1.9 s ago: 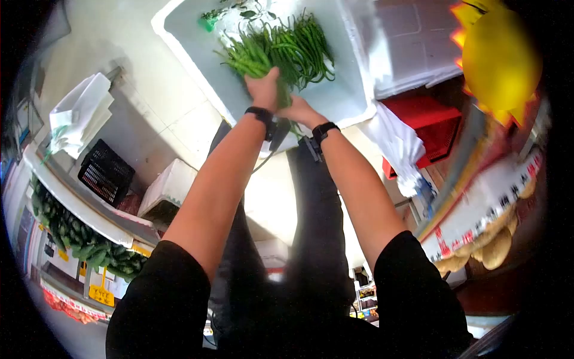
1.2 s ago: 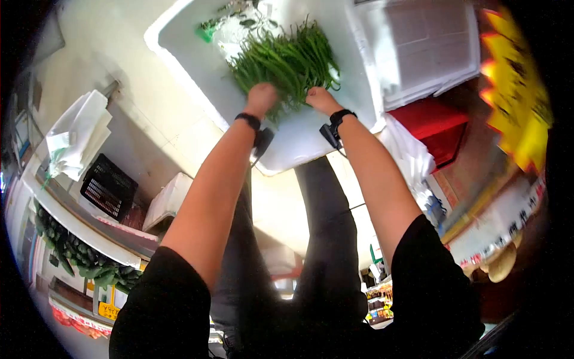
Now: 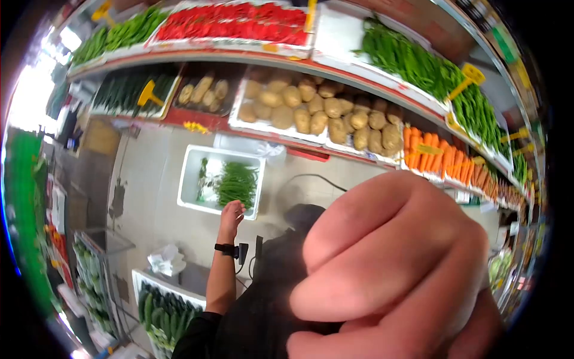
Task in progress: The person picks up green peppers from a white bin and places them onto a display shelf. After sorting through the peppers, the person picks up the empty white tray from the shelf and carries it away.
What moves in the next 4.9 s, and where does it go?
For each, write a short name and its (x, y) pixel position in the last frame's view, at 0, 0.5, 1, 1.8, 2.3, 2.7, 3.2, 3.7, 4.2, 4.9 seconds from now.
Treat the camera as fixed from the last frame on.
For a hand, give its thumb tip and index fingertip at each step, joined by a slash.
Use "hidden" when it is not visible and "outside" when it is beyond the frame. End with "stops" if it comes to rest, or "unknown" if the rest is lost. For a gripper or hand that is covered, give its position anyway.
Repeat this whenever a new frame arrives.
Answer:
bunch of light green long peppers: hidden hidden hidden (409, 58) (417, 52) (427, 47) (388, 34) (398, 43) (402, 47) (395, 48)
left hand: (236, 203)/(239, 202) (317, 172)/(319, 172) (393, 132)/(394, 134) (378, 86)/(381, 88) (397, 81)/(400, 82) (417, 60)/(413, 45) (387, 32)/(391, 34) (403, 43)/(399, 42) (409, 51)/(408, 48) (405, 54)/(401, 51)
right hand: (380, 354)/(351, 355) (450, 152)/(447, 143) (448, 101)/(444, 102) (410, 50)/(413, 55) (415, 48)/(419, 51) (430, 48)/(428, 43) (404, 60)/(409, 63) (436, 59)/(433, 59) (417, 60)/(421, 63) (416, 56)/(419, 53)

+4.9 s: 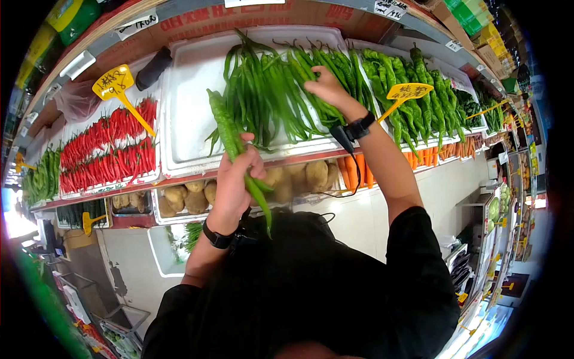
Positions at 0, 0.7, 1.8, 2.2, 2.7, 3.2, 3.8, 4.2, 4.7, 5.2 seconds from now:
bunch of light green long peppers: (234, 148) (231, 154) (215, 165) (227, 160) (228, 161) (246, 141) (238, 143) (245, 150) (236, 184) (186, 243)
left hand: (251, 152)/(250, 137) (238, 142)/(233, 129) (208, 151)/(206, 143) (226, 148)/(222, 140) (222, 149)/(222, 139) (251, 125)/(251, 117) (258, 142)/(250, 122) (277, 159)/(269, 142) (275, 191)/(257, 176) (189, 276)/(177, 264)
right hand: (306, 85)/(315, 71) (273, 170)/(256, 141) (270, 101)/(283, 97) (262, 96)/(273, 93) (292, 73)/(292, 75) (294, 145)/(294, 117) (295, 154)/(285, 140) (285, 168)/(280, 145) (279, 182)/(258, 169) (219, 248)/(204, 252)

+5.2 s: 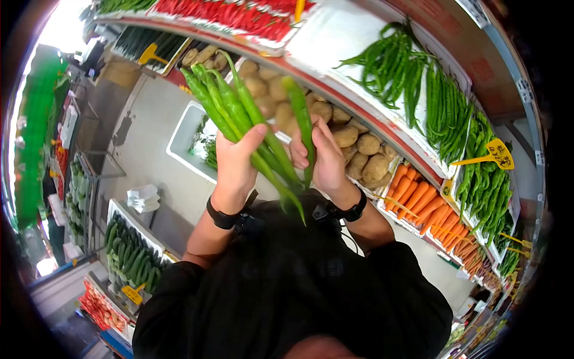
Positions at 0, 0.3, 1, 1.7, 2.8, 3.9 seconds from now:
bunch of light green long peppers: (244, 121) (199, 148) (189, 162) (199, 146) (223, 156) (223, 156)
left hand: (263, 127)/(256, 110) (178, 172)/(177, 158) (155, 173)/(155, 165) (184, 139)/(179, 139) (198, 171)/(199, 170) (163, 166)/(168, 165)
right hand: (319, 127)/(294, 122) (208, 162)/(196, 164) (156, 165)/(157, 163) (177, 152)/(180, 140) (229, 149)/(226, 138) (211, 130)/(211, 130)

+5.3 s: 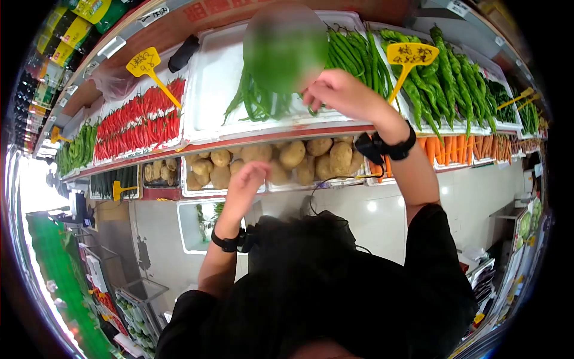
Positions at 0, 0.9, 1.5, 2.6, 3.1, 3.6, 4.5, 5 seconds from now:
bunch of dark green long peppers: hidden hidden hidden (267, 67) (301, 53) (257, 113) (216, 152) (180, 157)
left hand: (263, 171)/(269, 168) (210, 165)/(216, 163) (214, 149)/(221, 148) (227, 137)/(235, 135) (229, 135)/(238, 133) (260, 100)/(269, 92) (222, 150)/(221, 133) (189, 160)/(191, 144)
right hand: (310, 90)/(302, 93) (279, 58)/(290, 67) (283, 64)/(289, 70) (266, 81)/(282, 79) (294, 32)/(288, 39) (260, 121)/(261, 103) (292, 93)/(287, 93) (264, 42)/(275, 41)

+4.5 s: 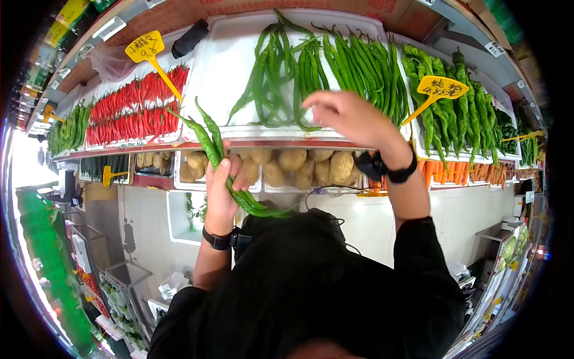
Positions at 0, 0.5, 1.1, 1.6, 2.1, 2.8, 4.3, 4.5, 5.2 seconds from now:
bunch of dark green long peppers: (222, 163) (180, 162) (183, 138) (184, 136) (178, 139) (176, 143) (202, 125) (240, 122) (269, 127)
left hand: (228, 163)/(228, 141) (190, 168)/(193, 149) (190, 143)/(199, 128) (189, 141)/(197, 128) (183, 142)/(191, 130) (181, 144)/(189, 132) (207, 115)/(219, 104) (244, 138)/(257, 124) (270, 126)/(277, 119)
right hand: (315, 110)/(308, 106) (281, 38)/(293, 38) (276, 62)/(293, 73) (305, 81)/(322, 86) (288, 69)/(297, 60) (273, 69)/(287, 78) (289, 75)/(285, 79) (248, 113)/(247, 116) (274, 133)/(279, 122)

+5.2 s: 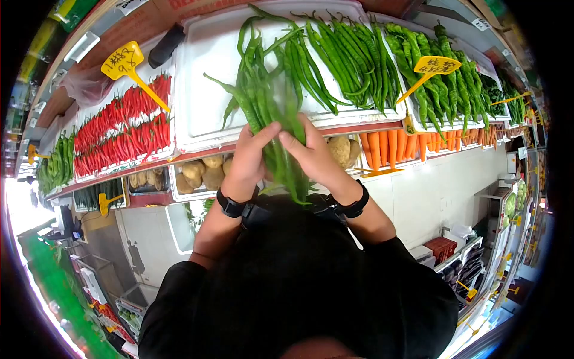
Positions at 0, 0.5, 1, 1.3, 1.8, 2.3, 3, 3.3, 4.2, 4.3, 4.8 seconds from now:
bunch of dark green long peppers: (274, 126) (268, 128) (246, 131) (211, 141) (196, 142) (189, 142) (180, 144) (180, 143) (216, 170) (233, 174) (252, 233)
left hand: (275, 124)/(279, 115) (275, 131)/(272, 115) (266, 141)/(256, 119) (204, 140)/(202, 115) (189, 142)/(200, 124) (185, 142)/(192, 117) (179, 144)/(188, 123) (178, 144)/(186, 123) (227, 175)/(225, 155) (241, 183)/(238, 165) (250, 243)/(248, 220)
right hand: (283, 132)/(284, 119) (276, 119)/(274, 106) (260, 142)/(259, 103) (272, 76)/(274, 79) (268, 61)/(277, 65) (250, 58)/(259, 67) (263, 50)/(270, 57) (253, 73)/(270, 82) (208, 166)/(217, 149) (225, 178)/(232, 159) (250, 240)/(243, 211)

